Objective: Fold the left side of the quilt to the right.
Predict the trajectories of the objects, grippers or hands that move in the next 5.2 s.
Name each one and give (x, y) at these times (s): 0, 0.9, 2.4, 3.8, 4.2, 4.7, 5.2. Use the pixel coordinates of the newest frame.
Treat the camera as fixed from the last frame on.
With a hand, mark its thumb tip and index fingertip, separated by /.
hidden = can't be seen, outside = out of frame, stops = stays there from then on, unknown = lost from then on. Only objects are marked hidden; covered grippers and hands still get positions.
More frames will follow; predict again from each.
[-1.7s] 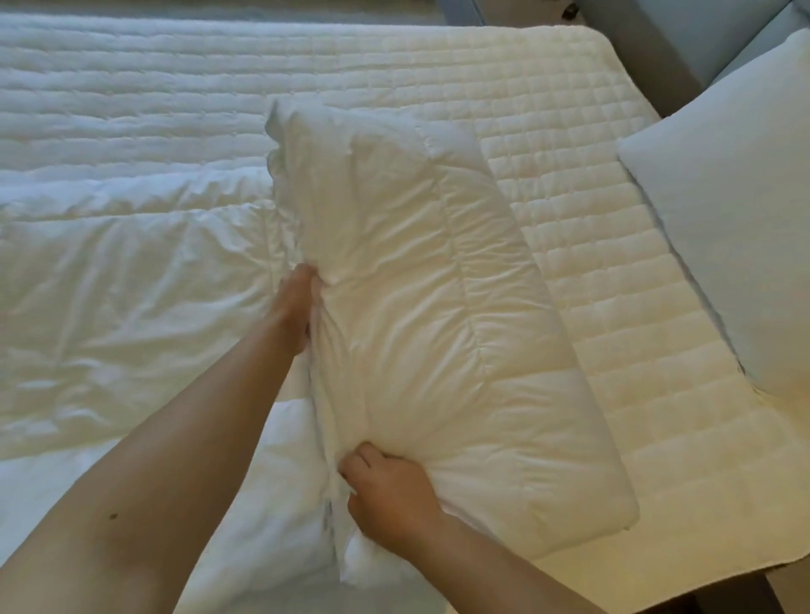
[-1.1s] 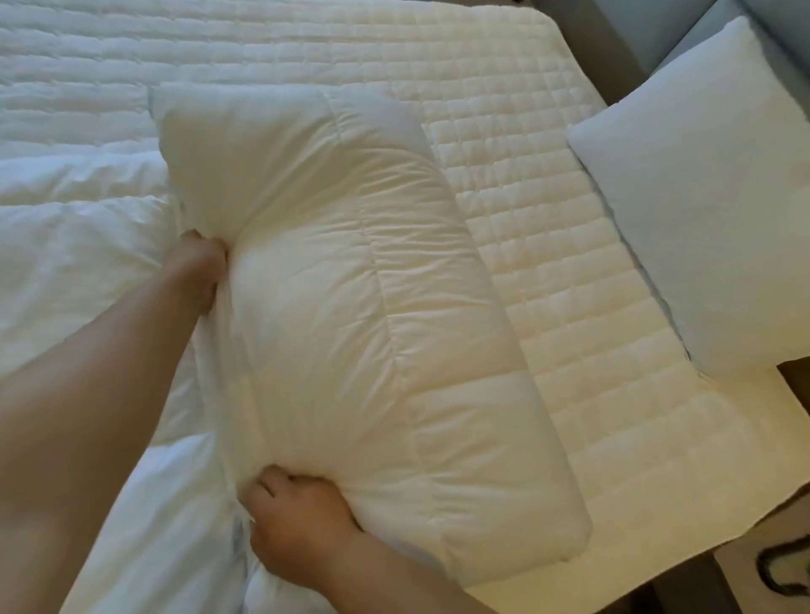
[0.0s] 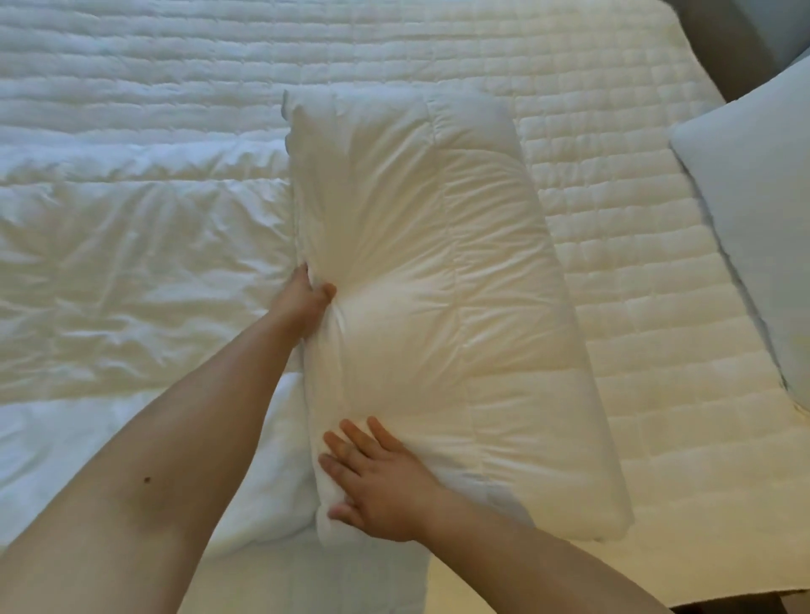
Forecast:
white quilt: (297, 323) (85, 356) outside (214, 328) (230, 323) (234, 316) (250, 317)
left hand: (332, 284)/(312, 265) outside outside (179, 581)/(215, 556) (155, 383)/(153, 344) (216, 416)/(215, 364) (239, 477)/(237, 414)
right hand: (333, 502)/(326, 451) (93, 379)/(129, 331) outside (218, 226)/(241, 226) (175, 180)/(243, 194) (195, 162)/(229, 191) (197, 239)/(255, 244)

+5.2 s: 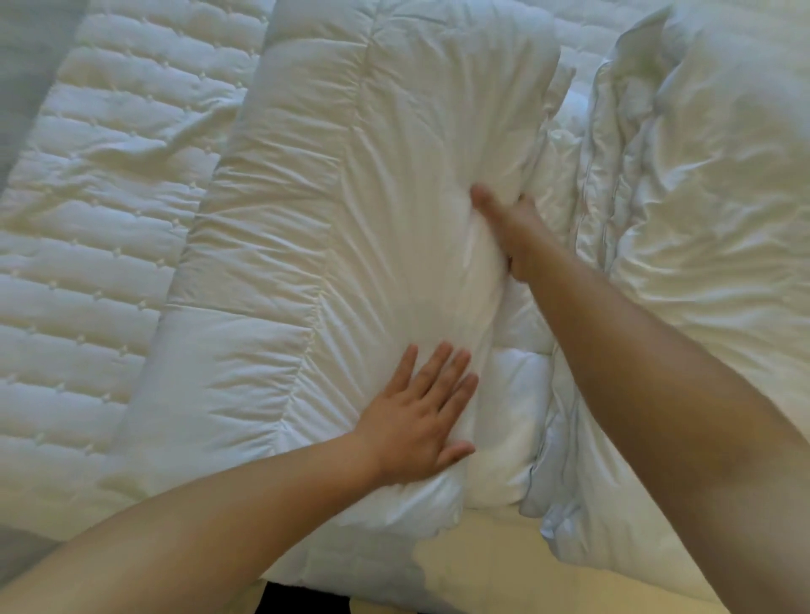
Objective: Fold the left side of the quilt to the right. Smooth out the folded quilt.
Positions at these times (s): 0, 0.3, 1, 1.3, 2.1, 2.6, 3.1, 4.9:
white quilt: (487, 279) (488, 283) (510, 256) (510, 256) (506, 206) (509, 212) (566, 210) hidden
left hand: (463, 439)/(461, 374) (459, 436)/(447, 383) (542, 171)/(535, 124) (543, 117)/(525, 57) (501, 80)/(489, 61) (489, 144)/(470, 102) (554, 103)/(528, 64) unknown
right hand: (475, 183)/(500, 199) (469, 228)/(500, 220) (576, 297)/(602, 267) (585, 283)/(601, 263) (495, 110)/(484, 120) (488, 191)/(474, 188) (741, 126)/(723, 105) unknown

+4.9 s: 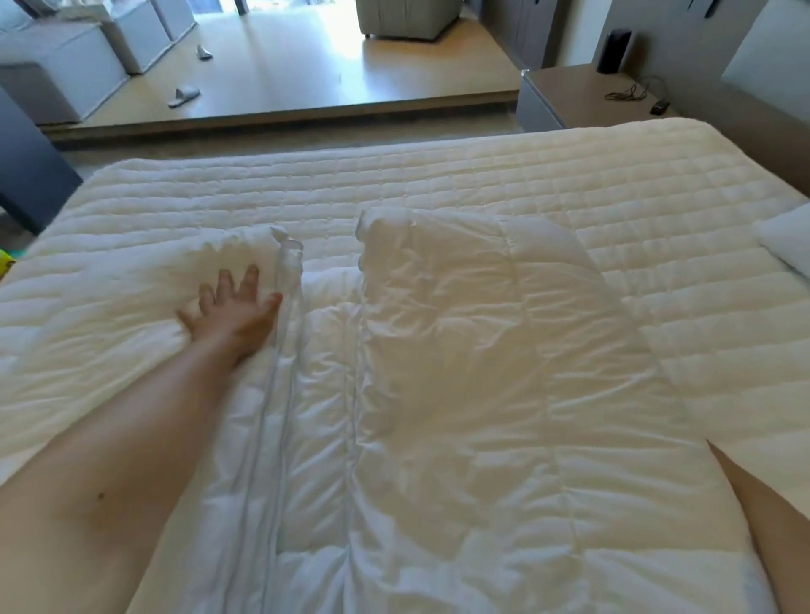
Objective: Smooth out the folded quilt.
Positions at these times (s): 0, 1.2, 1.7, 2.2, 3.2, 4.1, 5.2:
white quilt: hidden outside outside (56, 382) (140, 462) stops

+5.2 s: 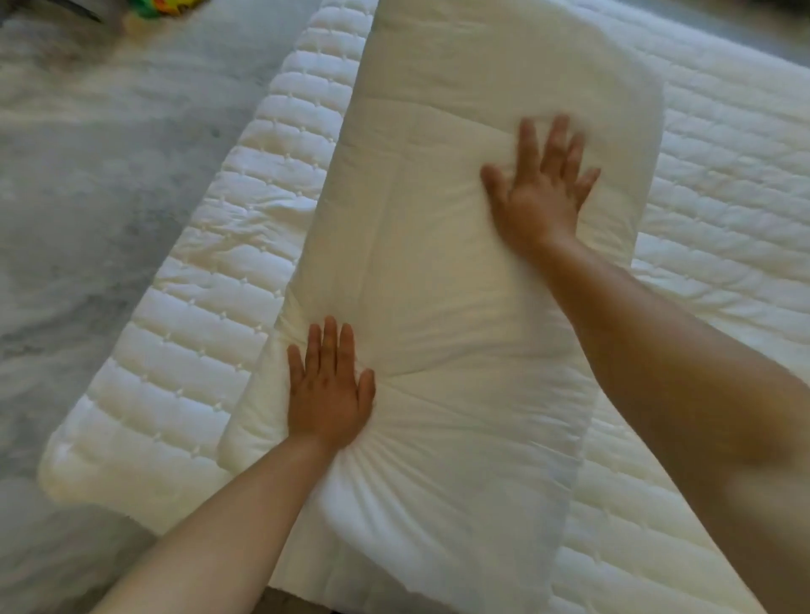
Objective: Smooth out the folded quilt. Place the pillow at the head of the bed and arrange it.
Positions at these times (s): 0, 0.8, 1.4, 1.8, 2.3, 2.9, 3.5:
left hand: (366, 377)/(342, 339) (350, 363)/(325, 322) (341, 360)/(318, 323) (342, 352)/(321, 325) (396, 269)/(377, 234) (454, 138)/(441, 114) (446, 138)/(434, 113)
right hand: (490, 167)/(528, 123) (383, 124)/(394, 96) (365, 126)/(379, 97) (355, 217)/(368, 182) (529, 85)/(551, 52) (542, 150)/(567, 130) (527, 158)/(551, 140)

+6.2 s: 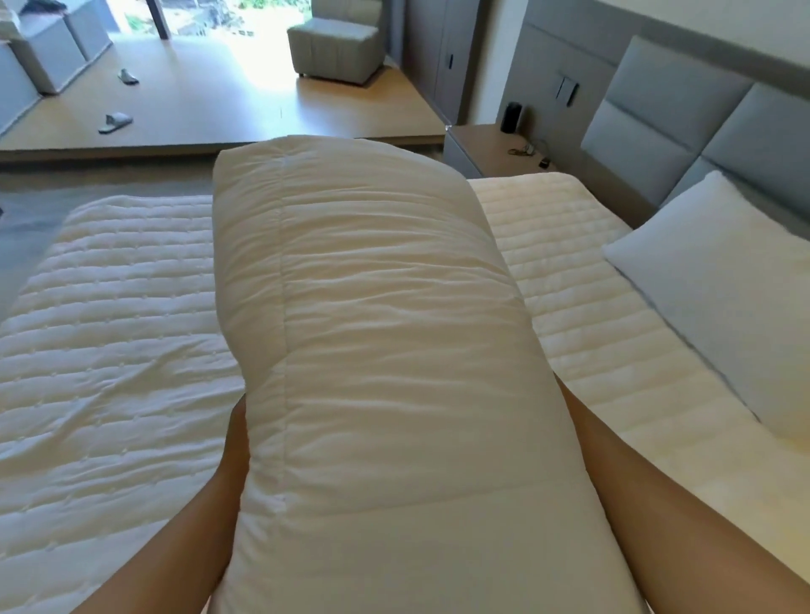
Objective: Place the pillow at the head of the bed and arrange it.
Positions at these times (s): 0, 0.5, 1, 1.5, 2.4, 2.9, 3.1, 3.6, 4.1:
white quilt: hidden hidden (598, 360) (597, 362) (570, 347) stops

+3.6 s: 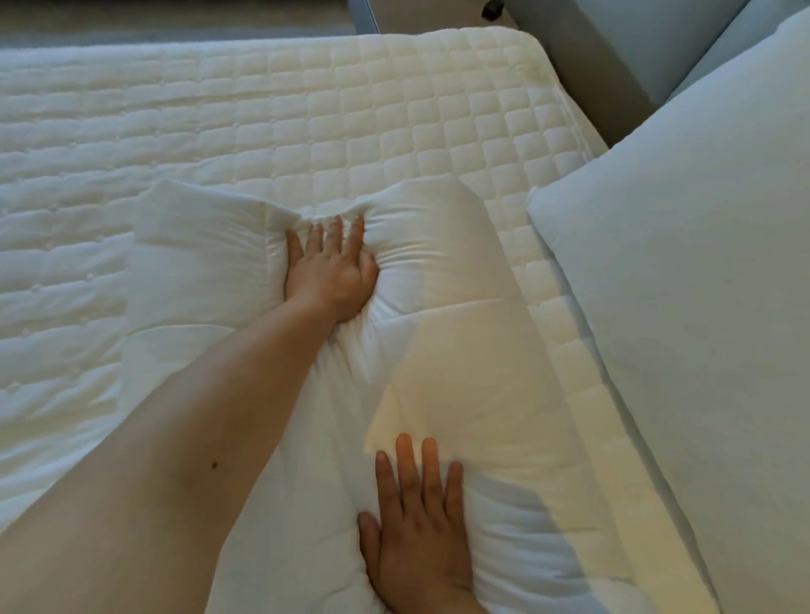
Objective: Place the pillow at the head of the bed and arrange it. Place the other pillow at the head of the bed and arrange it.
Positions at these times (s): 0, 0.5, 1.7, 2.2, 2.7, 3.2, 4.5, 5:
white pillow: (709, 304) (709, 304) (735, 354) (684, 365) outside (431, 446) outside outside
left hand: (367, 255)/(354, 220) (280, 372)/(263, 302) (723, 450)/(724, 448) (661, 425)/(651, 427) outside unknown
right hand: (366, 513)/(386, 450) outside/(383, 514) outside outside outside unknown

